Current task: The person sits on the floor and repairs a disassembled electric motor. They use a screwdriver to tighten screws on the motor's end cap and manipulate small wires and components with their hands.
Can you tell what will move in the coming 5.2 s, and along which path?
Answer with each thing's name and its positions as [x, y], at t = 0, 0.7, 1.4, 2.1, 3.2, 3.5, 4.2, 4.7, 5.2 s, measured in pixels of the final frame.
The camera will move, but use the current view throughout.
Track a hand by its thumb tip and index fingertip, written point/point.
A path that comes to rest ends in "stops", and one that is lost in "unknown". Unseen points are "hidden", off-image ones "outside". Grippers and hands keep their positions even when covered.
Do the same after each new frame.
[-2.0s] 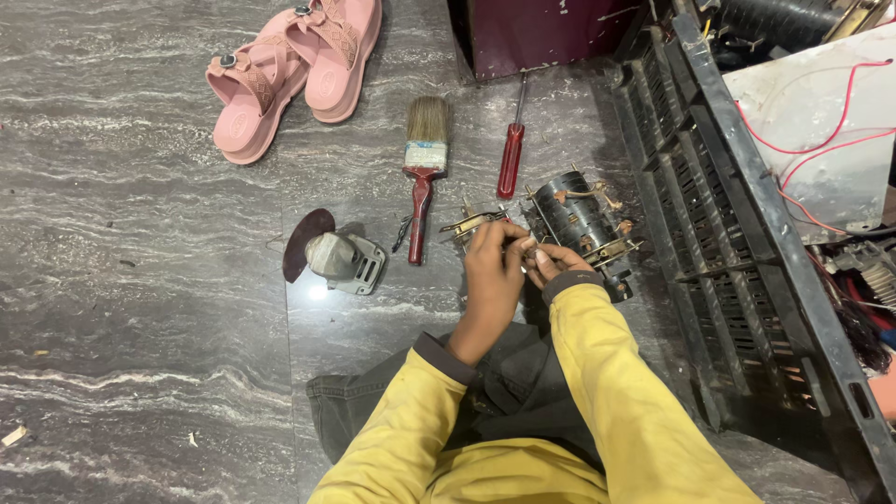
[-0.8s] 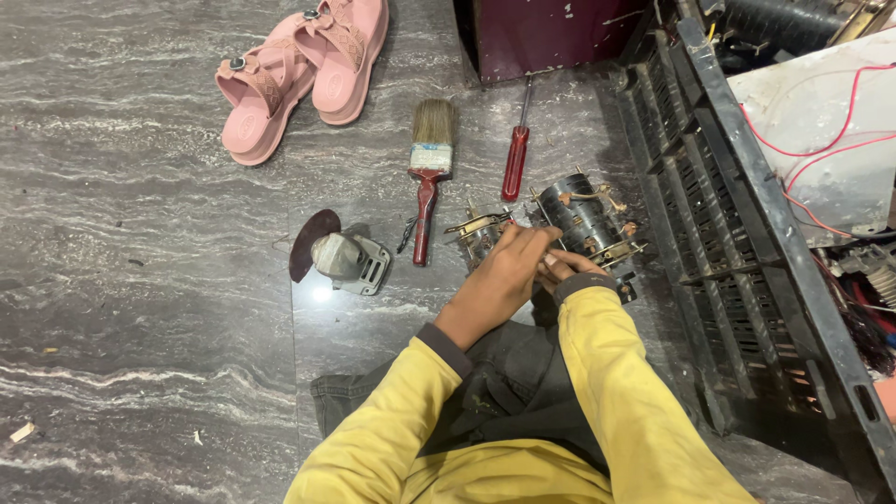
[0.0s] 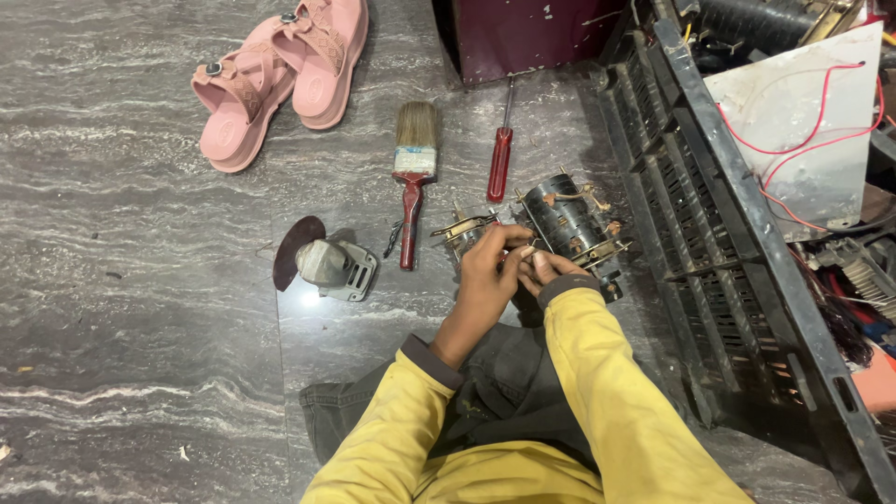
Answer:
left hand: [525, 246]/[525, 232] [519, 252]/[524, 226] [523, 250]/[516, 205] [521, 250]/[530, 216] [524, 260]/[536, 226] stops

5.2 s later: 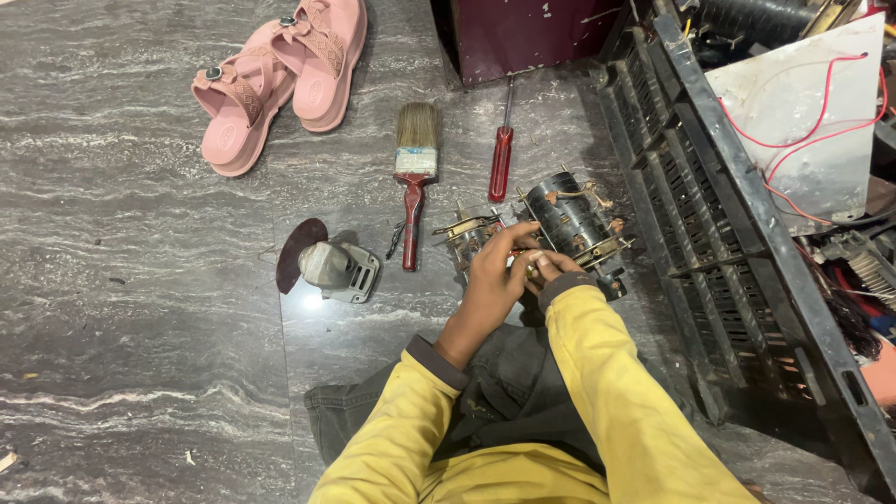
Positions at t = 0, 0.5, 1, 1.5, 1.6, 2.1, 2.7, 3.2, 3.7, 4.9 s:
short red wire with metal terminal: [533, 267] [544, 255] [536, 259] [535, 253] [534, 253] [515, 243] [522, 249] [523, 253] [525, 254] [528, 260]
left hand: [533, 253]/[535, 224] [516, 241]/[516, 222] [507, 235]/[507, 221] [518, 251]/[530, 229] [516, 255]/[529, 232] [509, 243]/[527, 215] [522, 251]/[528, 218] [526, 255]/[535, 217] [525, 254]/[537, 210] [510, 268]/[564, 224]
right hand: [538, 246]/[530, 239] [553, 243]/[543, 237] [546, 251]/[541, 239] [531, 249]/[542, 235] [530, 249]/[540, 234] [517, 232]/[514, 214] [511, 245]/[521, 219] [508, 241]/[518, 217] [510, 245]/[519, 226] [510, 242]/[517, 231]

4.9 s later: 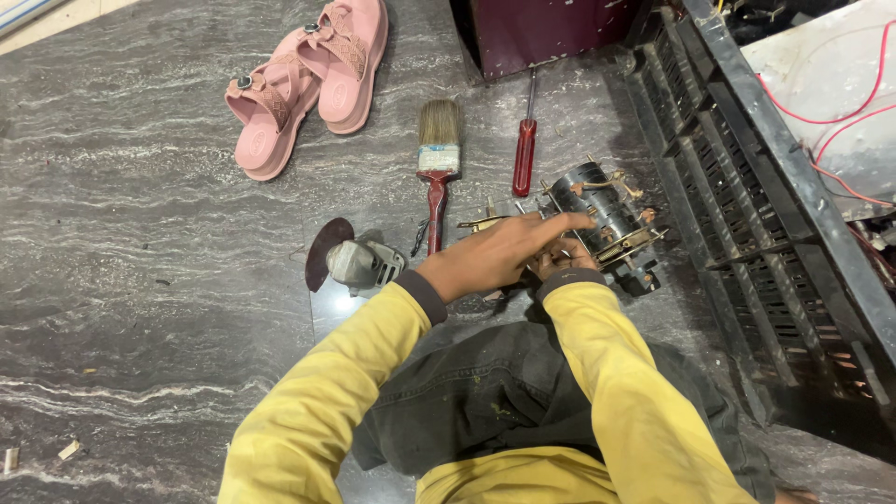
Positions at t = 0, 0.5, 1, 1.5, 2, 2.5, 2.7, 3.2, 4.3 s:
red-handled screwdriver: [526, 140] [526, 140] [526, 140] [526, 140] [526, 140] [526, 140] [526, 140] [514, 128] [466, 298]
short red wire with metal terminal: [556, 256] [535, 240] [533, 242] [542, 245] [540, 239] [517, 263] [523, 261] [539, 246] [536, 220]
left hand: [538, 264]/[592, 217] [529, 239]/[533, 168] [525, 233]/[531, 181] [539, 239]/[550, 198] [540, 235]/[545, 193] [497, 173]/[503, 144] [541, 166]/[525, 129] [515, 167]/[510, 96] [449, 339]/[436, 263]
right hand: [538, 238]/[545, 227] [542, 234]/[546, 219] [537, 237]/[538, 219] [543, 242]/[543, 223] [543, 241]/[544, 222] [538, 237]/[542, 224] [541, 237]/[544, 225] [554, 219]/[559, 206] [543, 218]/[554, 197]

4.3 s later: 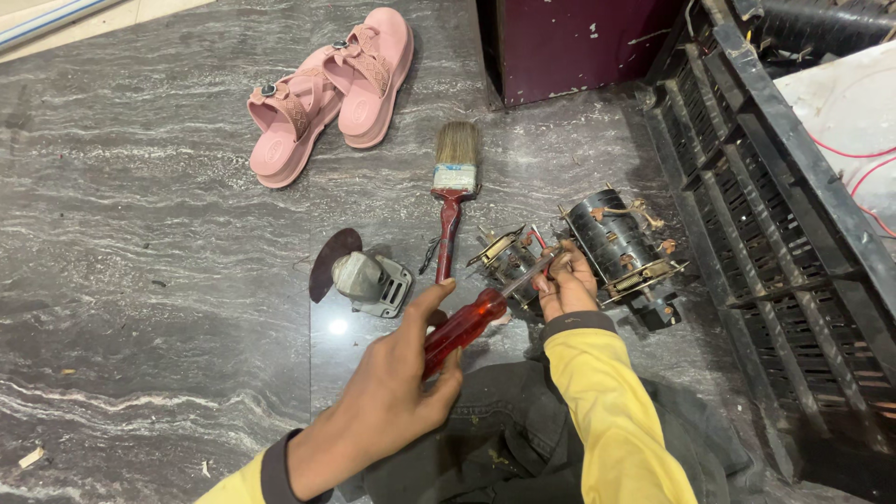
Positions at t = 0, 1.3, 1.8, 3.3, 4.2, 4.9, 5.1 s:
red-handled screwdriver: [479, 314] hidden hidden [496, 252] [529, 247] [521, 254] [516, 254]
short red wire with metal terminal: [543, 249] hidden [562, 287] [563, 269] [562, 257] [562, 284] [562, 285]
left hand: [450, 363]/[442, 282] [511, 312]/[577, 323] [537, 267]/[580, 225] [503, 269]/[514, 197] [479, 248]/[536, 257] [529, 261]/[521, 200] [456, 264]/[545, 243]
right hand: [550, 248]/[562, 228] [567, 259]/[575, 227] [565, 248]/[575, 221] [575, 237]/[566, 225] [551, 252]/[554, 220] [570, 251]/[566, 232] [572, 254]/[569, 235]

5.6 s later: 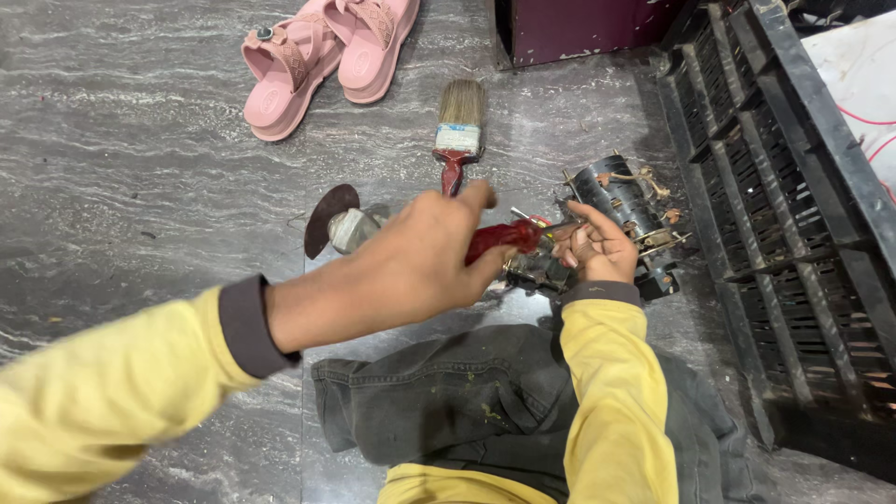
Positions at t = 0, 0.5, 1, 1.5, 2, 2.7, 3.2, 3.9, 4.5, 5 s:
red-handled screwdriver: hidden [492, 252] [482, 261] [459, 269] hidden [423, 256] [409, 269] stops
short red wire with metal terminal: [561, 252] [561, 251] [570, 249] [569, 250] [566, 263] [587, 279] [573, 283] [568, 282] [577, 285] [570, 288]
left hand: [501, 253]/[487, 203] [474, 270]/[546, 253] [486, 275]/[560, 274] [496, 282]/[499, 196] [453, 296]/[481, 214] [413, 275]/[406, 251] [498, 184]/[524, 154] [534, 220]/[541, 204] [565, 227]/[566, 212] [577, 243]/[565, 216]
right hand: [573, 229]/[572, 205] [574, 226]/[575, 196] [578, 226]/[579, 195] [577, 229]/[577, 198] [593, 224]/[604, 213] [616, 262]/[606, 262] [599, 265]/[593, 263] [592, 267]/[580, 261] [602, 257]/[588, 252] [593, 267]/[588, 259]

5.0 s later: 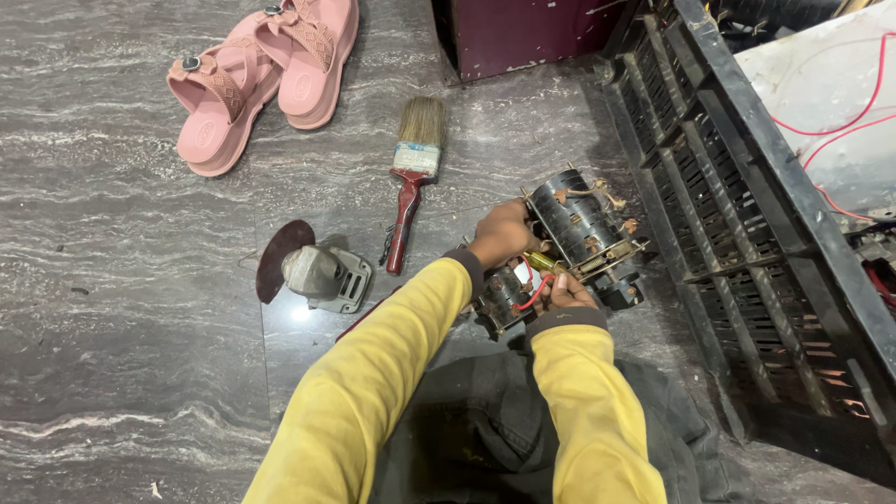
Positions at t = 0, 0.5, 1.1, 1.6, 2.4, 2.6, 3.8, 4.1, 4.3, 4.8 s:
short red wire with metal terminal: [540, 291] [538, 287] [533, 284] [526, 283] [516, 277] [514, 276] [520, 280] [519, 284] stops
left hand: [543, 247]/[529, 220] [500, 209]/[503, 197] [466, 188]/[469, 177] [522, 266]/[522, 245] [513, 258]/[506, 235] [511, 257]/[506, 233] [462, 211]/[457, 187] [464, 208]/[465, 185] [466, 214]/[467, 186] [524, 269]/[517, 242]
right hand: [560, 269]/[555, 261] [562, 270]/[557, 260] [554, 267]/[548, 258] [548, 262]/[546, 254] [536, 264]/[529, 252] [533, 261]/[526, 250] [537, 265]/[535, 259] [538, 268]/[534, 265] [537, 269]/[532, 264] [542, 268]/[537, 256]

